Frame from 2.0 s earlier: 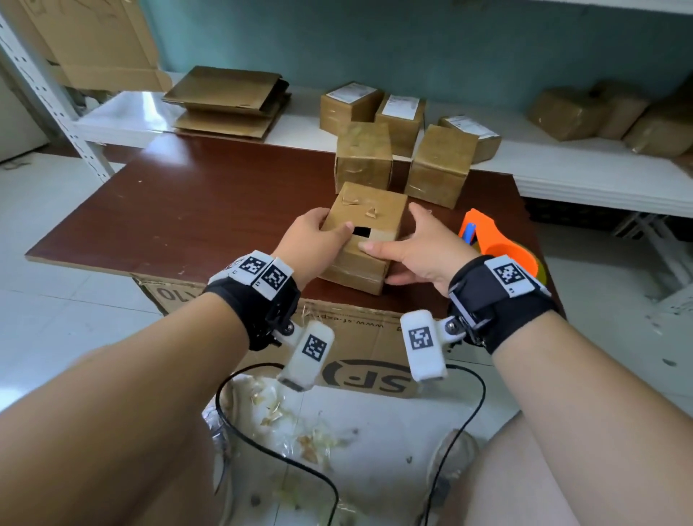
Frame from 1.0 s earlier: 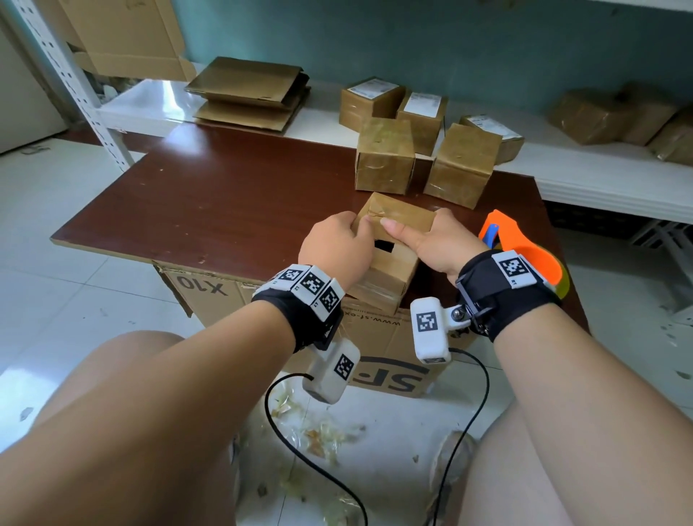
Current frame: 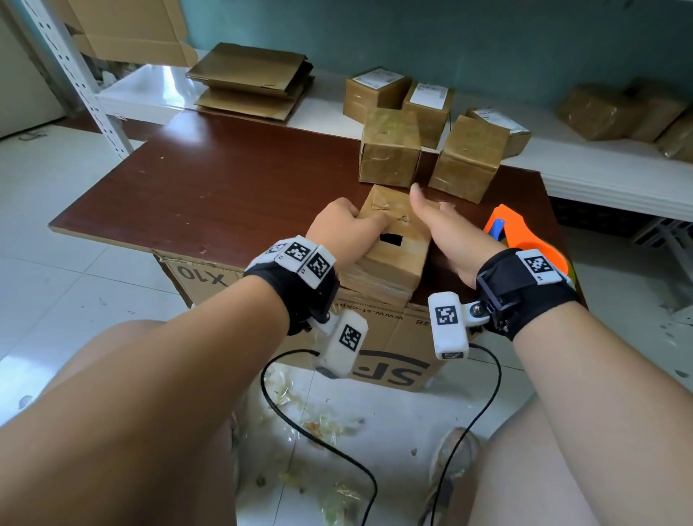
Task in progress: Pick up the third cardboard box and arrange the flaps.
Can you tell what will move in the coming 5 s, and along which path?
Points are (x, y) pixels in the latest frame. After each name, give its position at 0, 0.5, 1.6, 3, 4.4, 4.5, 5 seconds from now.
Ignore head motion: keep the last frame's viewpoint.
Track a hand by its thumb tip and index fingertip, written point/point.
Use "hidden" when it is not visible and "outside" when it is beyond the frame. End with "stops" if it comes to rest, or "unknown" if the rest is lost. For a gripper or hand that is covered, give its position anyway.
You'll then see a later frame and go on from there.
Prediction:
small cardboard box with black mark: (390, 244) (400, 260) (403, 258) (404, 258) (366, 241) stops
left hand: (388, 209)/(363, 224) (371, 195)/(356, 235) (387, 186)/(370, 213) (377, 200)/(366, 226) (351, 188)/(337, 212) (346, 191)/(335, 214) (316, 185)/(319, 213)
right hand: (411, 174)/(437, 200) (417, 179)/(402, 203) (415, 193)/(416, 201) (402, 236)/(417, 201) (391, 206)/(394, 206) (362, 223)/(376, 213) (362, 221)/(366, 207)

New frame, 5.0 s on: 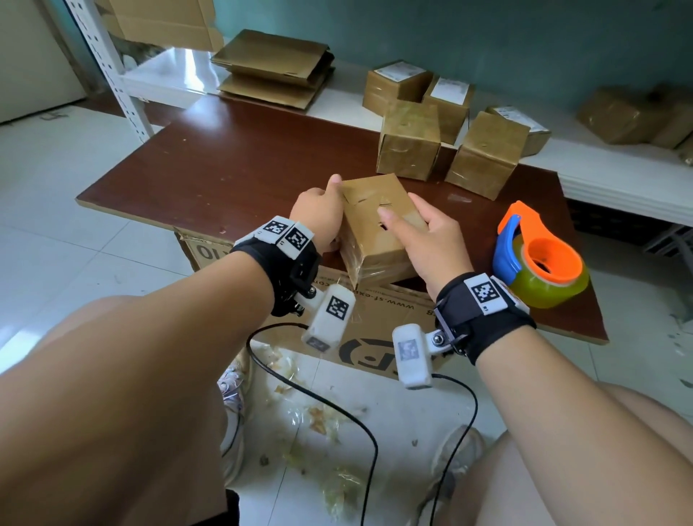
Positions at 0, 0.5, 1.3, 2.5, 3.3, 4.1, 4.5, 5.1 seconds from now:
left hand: (338, 172)/(337, 201) (350, 177)/(338, 204) (395, 204)/(346, 218) (391, 200)/(362, 213) (340, 170)/(336, 209) (394, 195)/(331, 197) (397, 191)/(329, 195) (388, 187)/(340, 201)
right hand: (382, 208)/(385, 196) (389, 205)/(390, 190) (363, 228)/(378, 205) (366, 220)/(379, 200) (404, 196)/(410, 189) (399, 203)/(405, 188) stops

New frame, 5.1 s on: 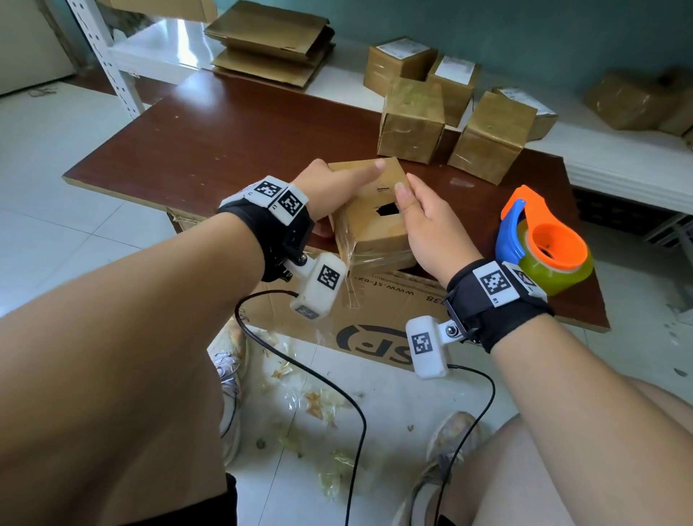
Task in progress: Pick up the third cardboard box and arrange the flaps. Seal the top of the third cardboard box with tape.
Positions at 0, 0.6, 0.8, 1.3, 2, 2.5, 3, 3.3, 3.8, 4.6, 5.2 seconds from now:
small cardboard box with black mark: (372, 215) (387, 200) (395, 200) (405, 195) (411, 200) stops
orange and blue tape dispenser: (546, 243) (546, 243) (546, 243) (526, 223) (485, 190) (436, 223) (437, 235) (439, 246) (431, 248) (465, 259) (496, 229)
strip of clear tape: hidden hidden hidden hidden hidden hidden hidden hidden hidden (396, 190) (458, 185)
left hand: (390, 166)/(340, 182) (387, 172)/(355, 169) (415, 206)/(381, 170) (420, 193)/(381, 147) (452, 157)/(450, 184) (381, 111)/(410, 154) (392, 173)/(392, 181) (395, 190)/(401, 192) (383, 182)/(387, 190) (380, 156)/(381, 161) (456, 180)/(464, 183)
right hand: (401, 183)/(409, 169) (422, 169)/(411, 194) (434, 154)/(440, 176) (499, 231)/(530, 244) (536, 150)/(482, 159) (445, 187)/(426, 214) (443, 218)/(441, 252) (435, 237)/(454, 272) (431, 243)/(455, 273) (454, 257)/(508, 292) (476, 208)/(541, 255)

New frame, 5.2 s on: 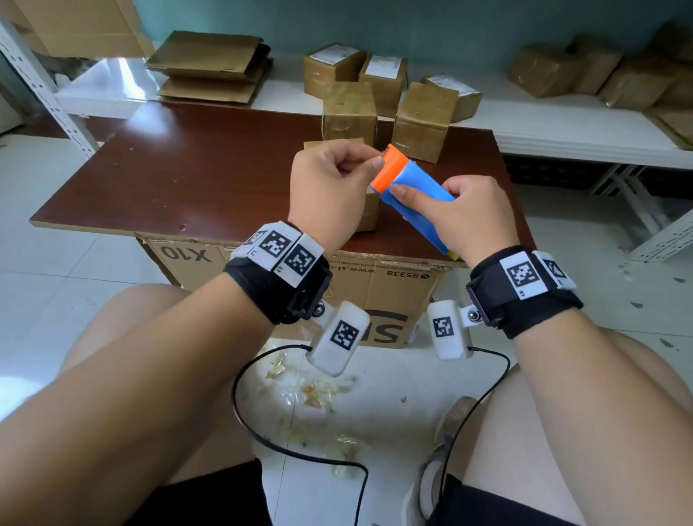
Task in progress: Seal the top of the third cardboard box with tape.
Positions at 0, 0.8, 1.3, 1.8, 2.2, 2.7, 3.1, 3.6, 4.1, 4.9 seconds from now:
orange and blue tape dispenser: (416, 197) (461, 197) stops
strip of clear tape: (377, 166) (371, 167) (354, 158) (345, 139) (347, 143) (348, 148) (344, 165) (337, 167) (341, 172) (342, 173)
left hand: (374, 162)/(380, 163) (355, 152)/(355, 155) (343, 147)/(341, 147) (329, 134)/(304, 130) (331, 138)/(330, 141) (328, 146)/(321, 148) (326, 162)/(321, 169) (320, 158)/(307, 165) (328, 159)/(319, 173) (324, 165)/(320, 175)
right hand: (396, 183)/(457, 213) (411, 149)/(401, 172) (367, 169)/(373, 170) (359, 151)/(365, 151) (368, 135)/(369, 140) (364, 143)/(375, 132) (363, 150)/(370, 154) (353, 151)/(367, 156) (355, 157)/(371, 158) (354, 160)/(371, 162)

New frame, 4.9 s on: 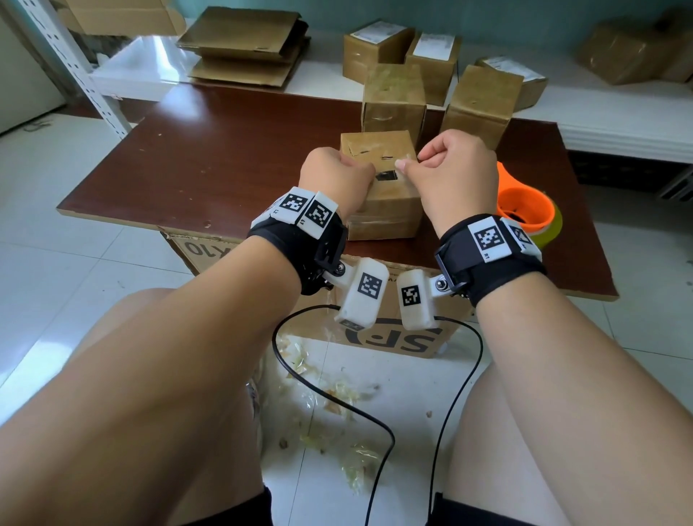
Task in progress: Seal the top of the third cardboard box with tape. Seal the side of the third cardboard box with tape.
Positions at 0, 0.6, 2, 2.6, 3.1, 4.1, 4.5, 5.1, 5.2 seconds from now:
small cardboard box with black mark: (382, 185) (381, 183) (376, 156) (391, 183) (381, 155) stops
orange and blue tape dispenser: (526, 207) (526, 207) (526, 207) (512, 197) (500, 148) (508, 126) (491, 121) (418, 189) (416, 191)
left hand: (365, 162)/(360, 174) (357, 162)/(332, 167) (394, 144)/(358, 159) (391, 154)/(354, 129) (472, 147)/(441, 96) (486, 206)/(399, 108) (433, 91)/(418, 104) (379, 137)/(382, 142) (378, 140)/(378, 150)
right hand: (400, 157)/(421, 161) (407, 154)/(426, 155) (414, 149)/(408, 187) (461, 207)/(493, 233) (516, 133)/(486, 137) (553, 87)/(486, 106) (505, 99)/(451, 125) (412, 175)/(442, 232) (412, 178)/(450, 234)

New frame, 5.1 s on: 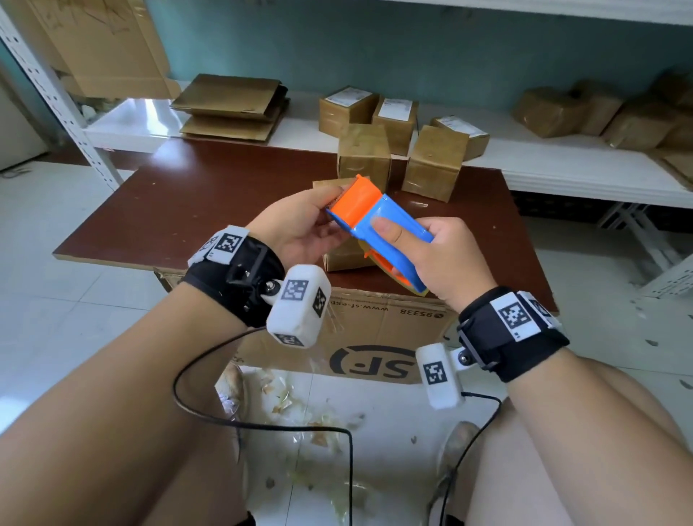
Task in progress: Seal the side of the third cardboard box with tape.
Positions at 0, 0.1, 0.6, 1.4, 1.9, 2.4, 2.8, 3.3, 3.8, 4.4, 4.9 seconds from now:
small cardboard box with black mark: (342, 230) (342, 230) (342, 230) (342, 230) (342, 230) (356, 218) (356, 226) (346, 234) stops
orange and blue tape dispenser: (381, 233) (379, 235) (393, 252) (431, 224) (440, 243) (462, 237) stops
strip of clear tape: hidden hidden (350, 213) (394, 191) (361, 187) (326, 175) (334, 182) (355, 197) (352, 200) (355, 199) (355, 208)
left hand: (353, 189)/(355, 193) (352, 191)/(352, 199) (345, 204)/(350, 212) (383, 195)/(386, 194) (357, 179)/(354, 180) (325, 173)/(317, 174) (330, 170)/(328, 177) (344, 170)/(344, 184) (350, 171)/(347, 186) (337, 177)/(332, 179) (339, 188)/(333, 188)
right hand: (380, 219)/(407, 263) (380, 222)/(413, 265) (387, 246)/(438, 273) (423, 210)/(476, 249) (431, 231)/(456, 243) (370, 265)/(368, 234) (353, 263)/(354, 226) (385, 195)/(365, 204) (361, 215)/(375, 215) (376, 213)/(380, 204) (378, 215)/(375, 203)

